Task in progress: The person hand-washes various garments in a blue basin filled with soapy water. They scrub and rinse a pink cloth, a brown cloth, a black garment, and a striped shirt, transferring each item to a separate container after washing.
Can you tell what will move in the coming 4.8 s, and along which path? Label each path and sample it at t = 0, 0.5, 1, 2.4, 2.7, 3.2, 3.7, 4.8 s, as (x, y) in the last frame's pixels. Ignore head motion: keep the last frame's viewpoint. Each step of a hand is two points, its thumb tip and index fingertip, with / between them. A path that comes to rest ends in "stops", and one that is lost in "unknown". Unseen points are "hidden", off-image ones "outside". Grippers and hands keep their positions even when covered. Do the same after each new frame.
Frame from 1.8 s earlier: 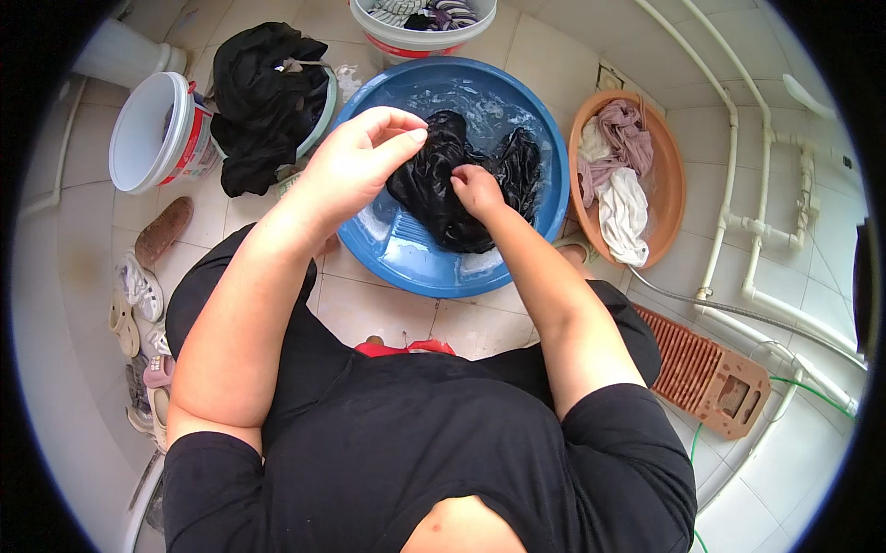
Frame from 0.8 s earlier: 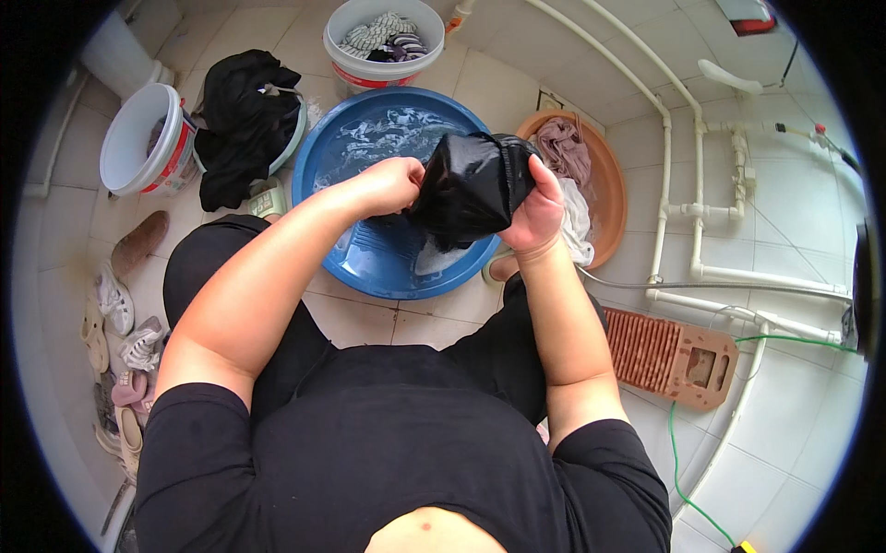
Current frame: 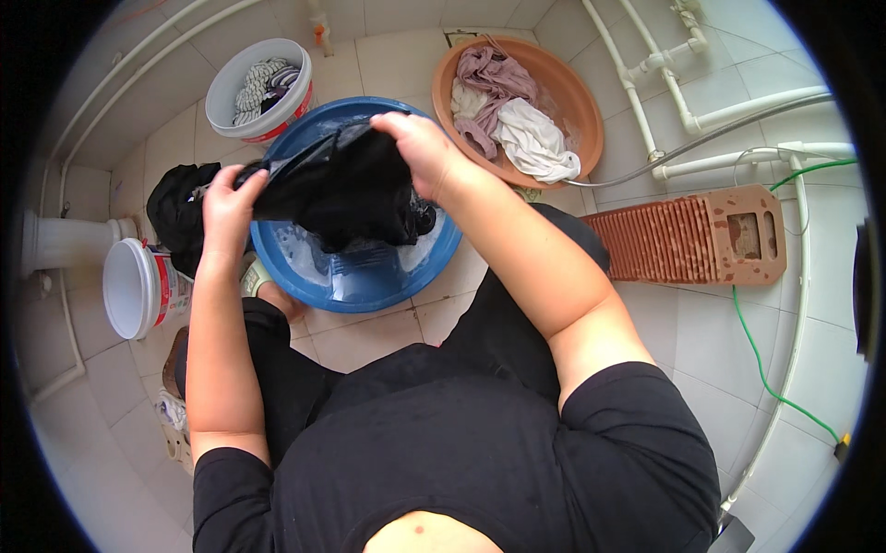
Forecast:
wet black garment: (346, 187) (338, 207) (320, 204) (335, 184) (366, 188) (371, 192) (372, 187) (327, 71)
left hand: (269, 175)/(267, 173) (312, 198)/(307, 176) (251, 199)/(253, 165) (300, 209)/(298, 182) (304, 216)/(300, 214) (350, 235)/(325, 199) (328, 208)/(316, 190) outside
right hand: (371, 122)/(363, 135) (330, 148)/(323, 175) (384, 188)/(382, 179) (410, 75)/(416, 78) (431, 110)/(442, 104) (397, 217)/(373, 181) (392, 210)/(393, 203) (345, 192)/(359, 126)

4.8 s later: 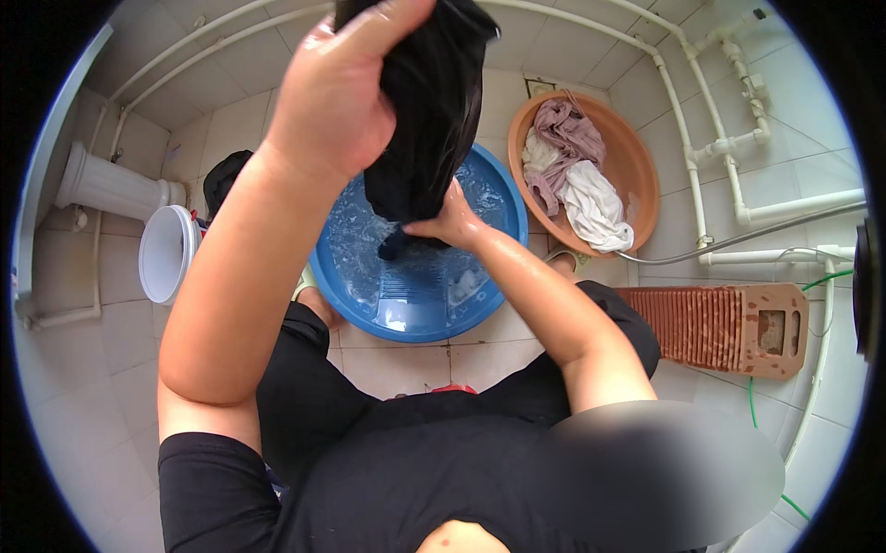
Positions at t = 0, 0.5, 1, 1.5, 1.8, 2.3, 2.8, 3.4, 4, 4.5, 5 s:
wet black garment: (422, 111) (408, 199) (405, 226) (397, 227) (401, 246) (402, 264) (396, 258) (398, 231) (406, 212) (406, 215) (382, 185)
left hand: outside (355, 197)/(347, 197) (385, 243)/(366, 222) (397, 198)/(395, 193) (404, 217)/(399, 197) (405, 292)/(409, 262) (411, 270)/(409, 260) (393, 250)/(392, 211) (410, 227)/(392, 192) (374, 224)/(369, 215) (375, 205)/(375, 166)
right hand: (408, 227)/(432, 164) (456, 197)/(466, 180) (433, 237)/(424, 210) (416, 231)/(419, 225) (429, 212)/(447, 196) (411, 291)/(412, 276) (415, 270)/(423, 255) (428, 229)/(434, 207) (439, 199)/(435, 177) (455, 209)/(456, 210) (443, 177)/(454, 192)

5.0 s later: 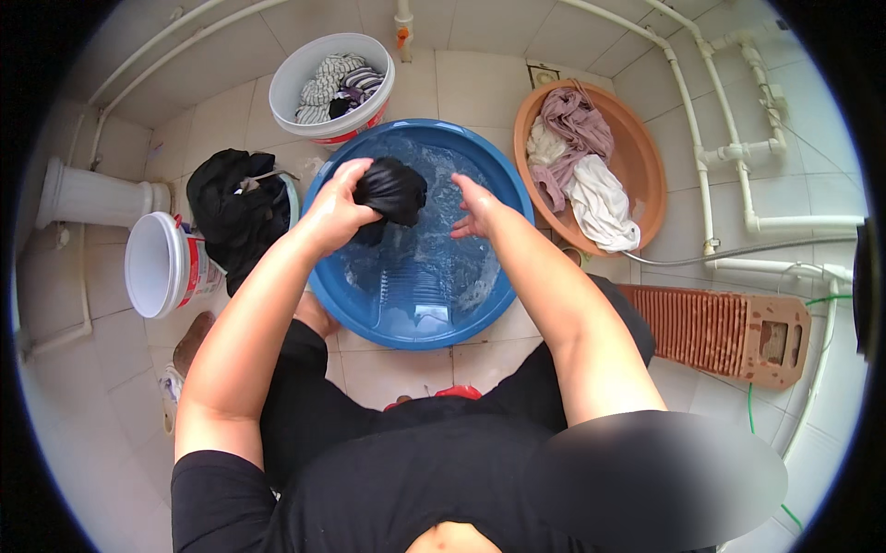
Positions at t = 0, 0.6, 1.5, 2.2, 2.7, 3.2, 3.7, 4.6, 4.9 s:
wet black garment: (390, 194) (419, 162) (403, 175) (429, 236) (434, 190) (142, 221) (169, 268) stops
purple and white striped garment: (361, 83) (361, 83) (361, 83) (361, 83) (361, 83) (361, 83) (361, 83) (362, 111) (354, 83)
white shirt with thin black stripes: (325, 86) (325, 86) (325, 86) (325, 86) (325, 86) (325, 86) (325, 86) (319, 98) (296, 61)
left hand: (380, 212)/(380, 166) (275, 168)/(351, 134) (327, 154)/(368, 130) (412, 200)/(425, 213) (372, 163)/(399, 175) (99, 270)/(114, 270) (239, 191)/(260, 182) (168, 191)/(196, 174) (182, 174)/(215, 150)
right hand: (452, 174)/(462, 189) (503, 142)/(443, 137) (478, 139)/(431, 144) (414, 266)/(422, 251) (445, 177)/(433, 179) (395, 191)/(388, 197) (382, 209)/(384, 211) (354, 87)/(347, 65) (352, 47)/(359, 18)

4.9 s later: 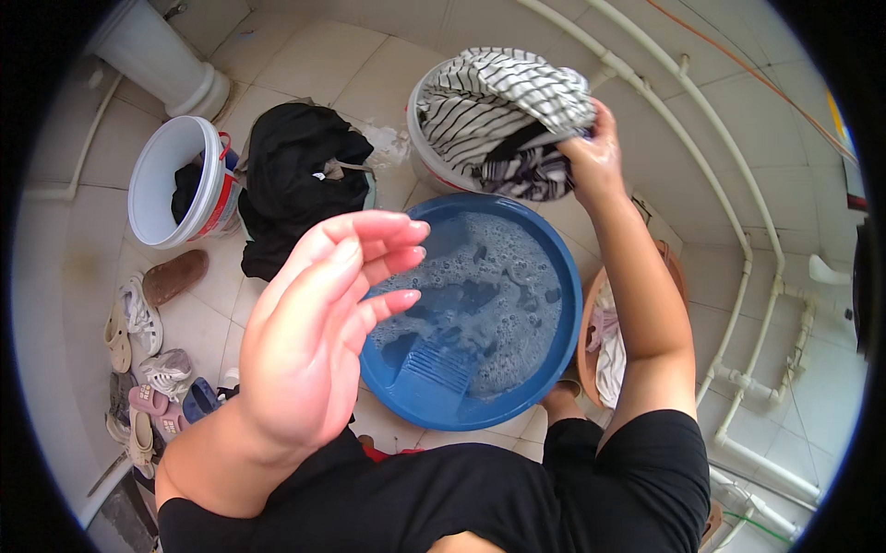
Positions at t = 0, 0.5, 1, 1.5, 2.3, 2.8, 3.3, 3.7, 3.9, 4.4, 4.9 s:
purple and white striped garment: (533, 173) (524, 374) (519, 330) (525, 313) (487, 302) (466, 319) (451, 322) (446, 327) (448, 348) (442, 346) (472, 301)
white shirt with thin black stripes: (498, 100) (502, 300) (478, 270) (488, 261) (513, 276) stops
left hand: (336, 244)/(395, 216) (452, 277)/(453, 259) (433, 313)/(447, 280) (441, 284)/(434, 267) (471, 257)/(483, 292) (453, 280)/(470, 299) (431, 303)/(453, 285) (451, 279)/(442, 272) (436, 346)/(442, 329) (436, 336)/(436, 321) (442, 307)/(464, 289)
right hand: (556, 130)/(577, 97) (538, 326)/(561, 290) (472, 329)/(486, 295) (485, 301)/(494, 294) (476, 338)/(474, 332) (489, 308)/(495, 314) (474, 330)/(478, 314) (466, 310)/(468, 306) (451, 351)/(460, 337) (448, 335)/(454, 338) (478, 313)/(495, 291)

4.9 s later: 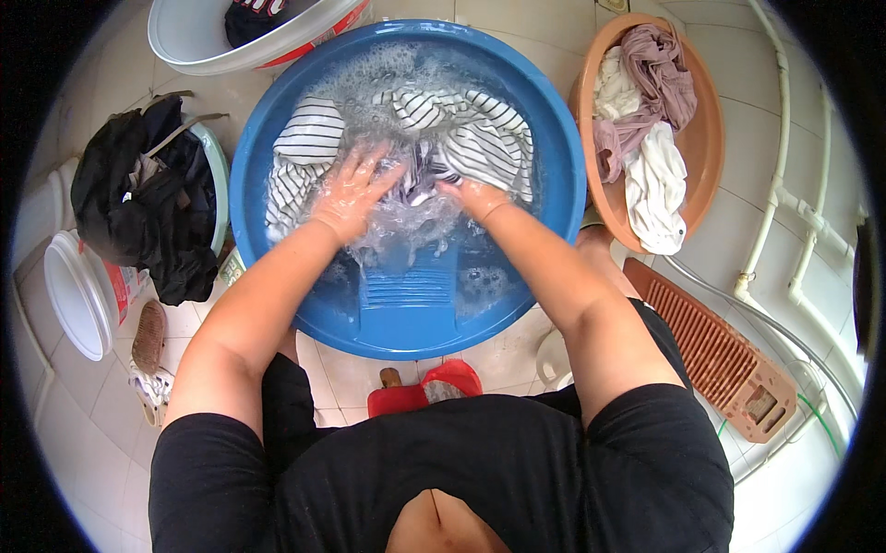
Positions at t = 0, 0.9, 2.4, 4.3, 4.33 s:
purple and white striped garment: (418, 174) (395, 210) (412, 229) (426, 225) (441, 221)
left hand: (383, 200)/(399, 165) (410, 253)/(405, 228) (402, 210)/(392, 187) (370, 239)/(363, 149) (373, 242)/(357, 146)
right hand: (437, 184)/(448, 145) (416, 254)/(427, 231) (429, 209)/(445, 189) (476, 298)/(469, 251) (492, 373)/(476, 315)

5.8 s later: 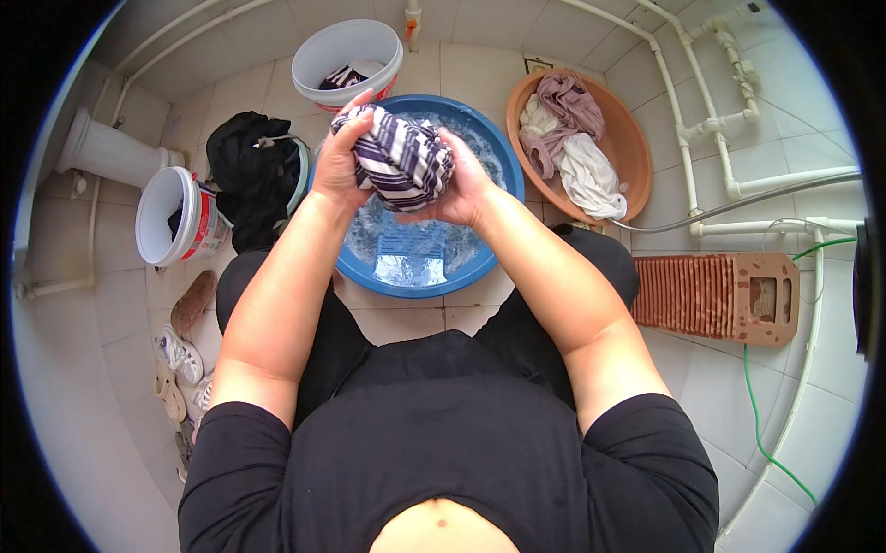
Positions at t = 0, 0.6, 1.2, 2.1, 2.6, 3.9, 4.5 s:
purple and white striped garment: (401, 160) (409, 170) (381, 153) hidden hidden hidden hidden
white shirt with thin black stripes: (376, 136) (376, 136) (376, 136) (376, 136) (376, 136) (405, 150) (400, 155)
left hand: (371, 116)/(380, 98) (390, 126)/(411, 132) (339, 116)/(359, 123) (301, 107)/(314, 102) (297, 106)/(324, 103) (304, 103)/(335, 101) (301, 101)/(332, 99)
right hand: (440, 126)/(389, 148) (412, 137)/(420, 136) (406, 126)/(412, 130) (425, 168)/(433, 170) (464, 204)/(466, 175) (435, 168)/(442, 139) (422, 153)/(427, 143)

